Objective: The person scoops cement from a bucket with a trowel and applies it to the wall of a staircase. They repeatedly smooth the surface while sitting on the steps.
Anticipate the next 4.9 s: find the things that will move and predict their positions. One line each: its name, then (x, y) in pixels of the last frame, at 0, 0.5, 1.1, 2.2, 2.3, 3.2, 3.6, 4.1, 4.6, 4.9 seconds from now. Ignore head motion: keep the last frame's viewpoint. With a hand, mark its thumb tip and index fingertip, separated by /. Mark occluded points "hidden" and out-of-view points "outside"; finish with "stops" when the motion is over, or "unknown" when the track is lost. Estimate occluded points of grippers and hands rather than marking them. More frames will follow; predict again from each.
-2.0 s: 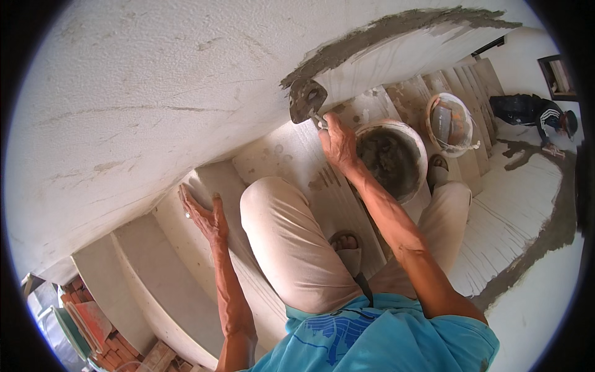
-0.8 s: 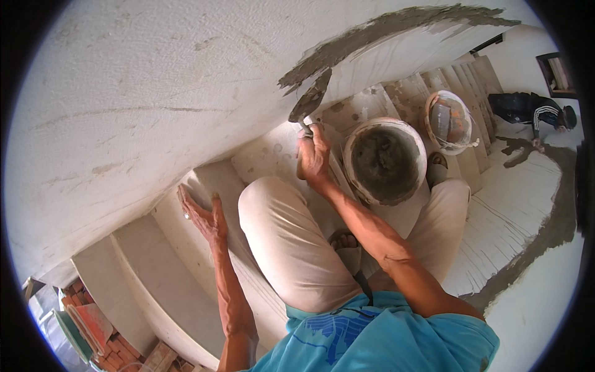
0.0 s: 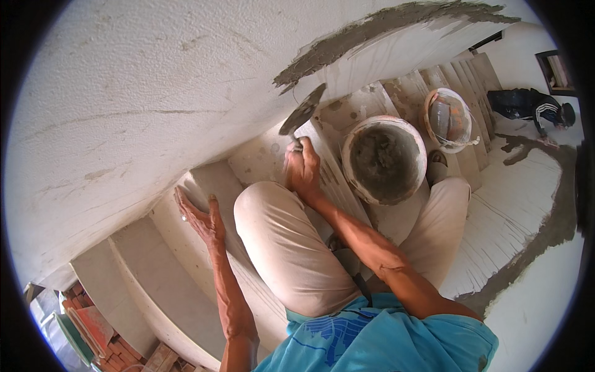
metal trowel with wooden handle: (301, 113) (284, 116) (293, 113) (283, 115) (274, 146) (375, 160) (383, 155) (385, 159) (387, 154) (390, 152)
right hand: (292, 151)/(293, 147) (284, 153)/(283, 150) (293, 150)/(293, 143) (291, 152)/(294, 144) (299, 169)/(301, 162) (388, 188)/(390, 181) (381, 184)/(384, 182) (394, 186)/(397, 179) (386, 180)/(395, 169) (387, 178)/(395, 170)

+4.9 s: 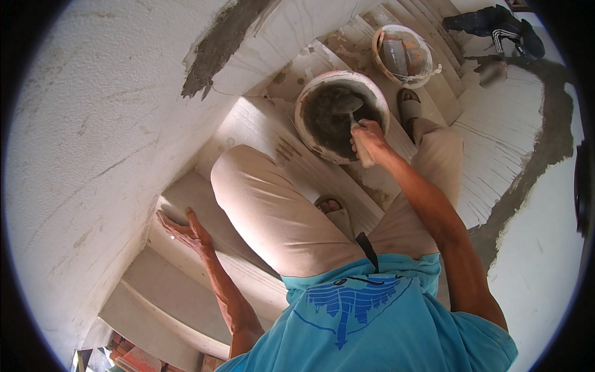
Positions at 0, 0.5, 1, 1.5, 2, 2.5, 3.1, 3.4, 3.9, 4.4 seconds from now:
metal trowel with wooden handle: (349, 106) (347, 107) (338, 116) (339, 54) (332, 13) (315, 21) (306, 7) (309, 7) outside outside
right hand: (352, 133)/(361, 122) (350, 138)/(354, 130) (355, 156)/(349, 142) (341, 109)/(339, 96) (332, 74)/(337, 59) (319, 72)/(322, 65) (315, 57)/(321, 47) (319, 57)/(324, 47) (354, 23)/(358, 19) outside

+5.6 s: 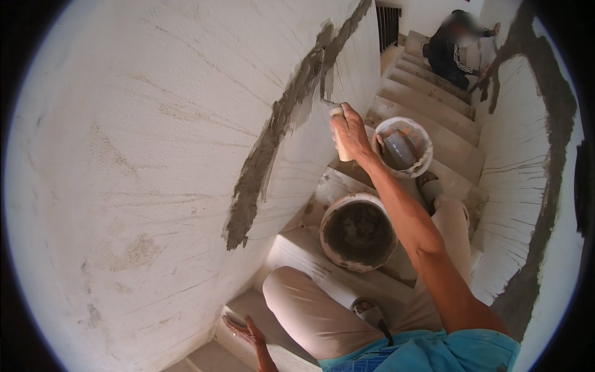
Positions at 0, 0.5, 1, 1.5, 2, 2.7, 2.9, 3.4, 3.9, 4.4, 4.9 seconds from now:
metal trowel with wooden handle: (323, 84) (308, 93) (295, 132) (326, 88) (309, 104) (287, 150) (307, 127) (291, 155) (277, 176) (277, 181) (277, 170)
right hand: (335, 119)/(339, 121) (322, 131)/(330, 127) (314, 172)/(322, 164) (336, 122)/(339, 118) (326, 139)/(331, 130) (306, 186)/(311, 177) (316, 170)/(322, 162) (307, 189)/(311, 179) (303, 204)/(305, 191) (299, 211)/(301, 198) (291, 209)/(295, 196)

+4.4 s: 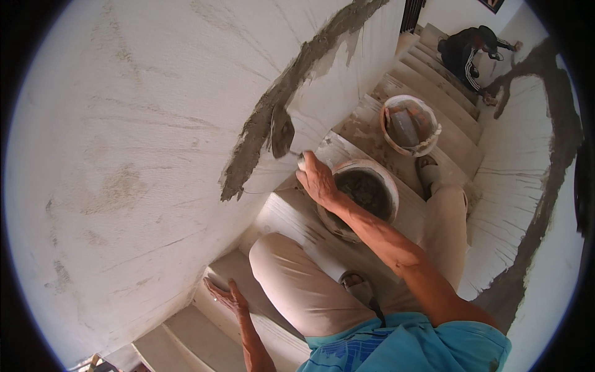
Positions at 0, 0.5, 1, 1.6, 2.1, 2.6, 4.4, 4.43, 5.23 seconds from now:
metal trowel with wooden handle: (282, 134) (282, 123) (281, 121) (279, 126) (277, 140) (275, 176) (273, 171) (273, 170) (264, 216)
right hand: (300, 169)/(305, 156) (292, 166)/(298, 152) (290, 166)/(294, 151) (290, 168)/(294, 151) (290, 179)/(292, 163) (293, 206)/(292, 189) (293, 202)/(292, 187) (292, 202)/(291, 187) (295, 227)/(290, 219)

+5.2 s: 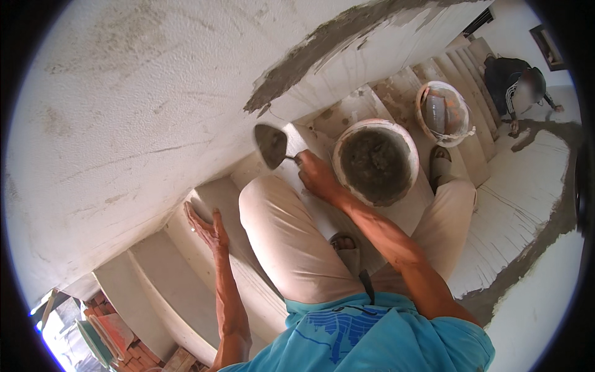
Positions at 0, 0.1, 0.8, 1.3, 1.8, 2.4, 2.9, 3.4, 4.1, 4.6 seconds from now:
metal trowel with wooden handle: (272, 147) (294, 130) (281, 128) (294, 121) (292, 124) (278, 105) (287, 119) (273, 139) (291, 110) (300, 109)
right hand: (303, 168)/(301, 158) (311, 165)/(310, 151) (306, 162)/(305, 152) (311, 157)/(311, 142) (307, 161)/(308, 144) (286, 142)/(290, 127) (296, 158)/(299, 142) (294, 166)/(292, 153) (296, 152)/(298, 137) (304, 152)/(306, 138)

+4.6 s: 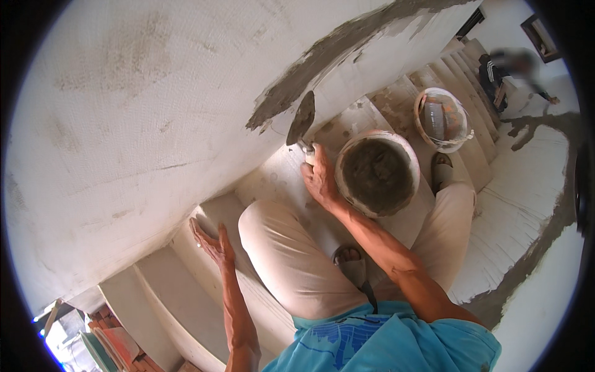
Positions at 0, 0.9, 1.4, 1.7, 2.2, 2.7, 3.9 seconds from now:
metal trowel with wooden handle: (301, 123) (373, 98) (334, 71) (328, 60) (317, 88) (311, 86) (324, 101)
left hand: (221, 227)/(193, 219) (219, 225)/(193, 218) (125, 204)/(64, 213) unknown
right hand: (306, 166)/(309, 151) (358, 143)/(366, 135) (341, 125)/(348, 111) (325, 111)/(334, 99) (316, 141)/(324, 132) (316, 139)/(322, 127) (329, 152)/(333, 143)

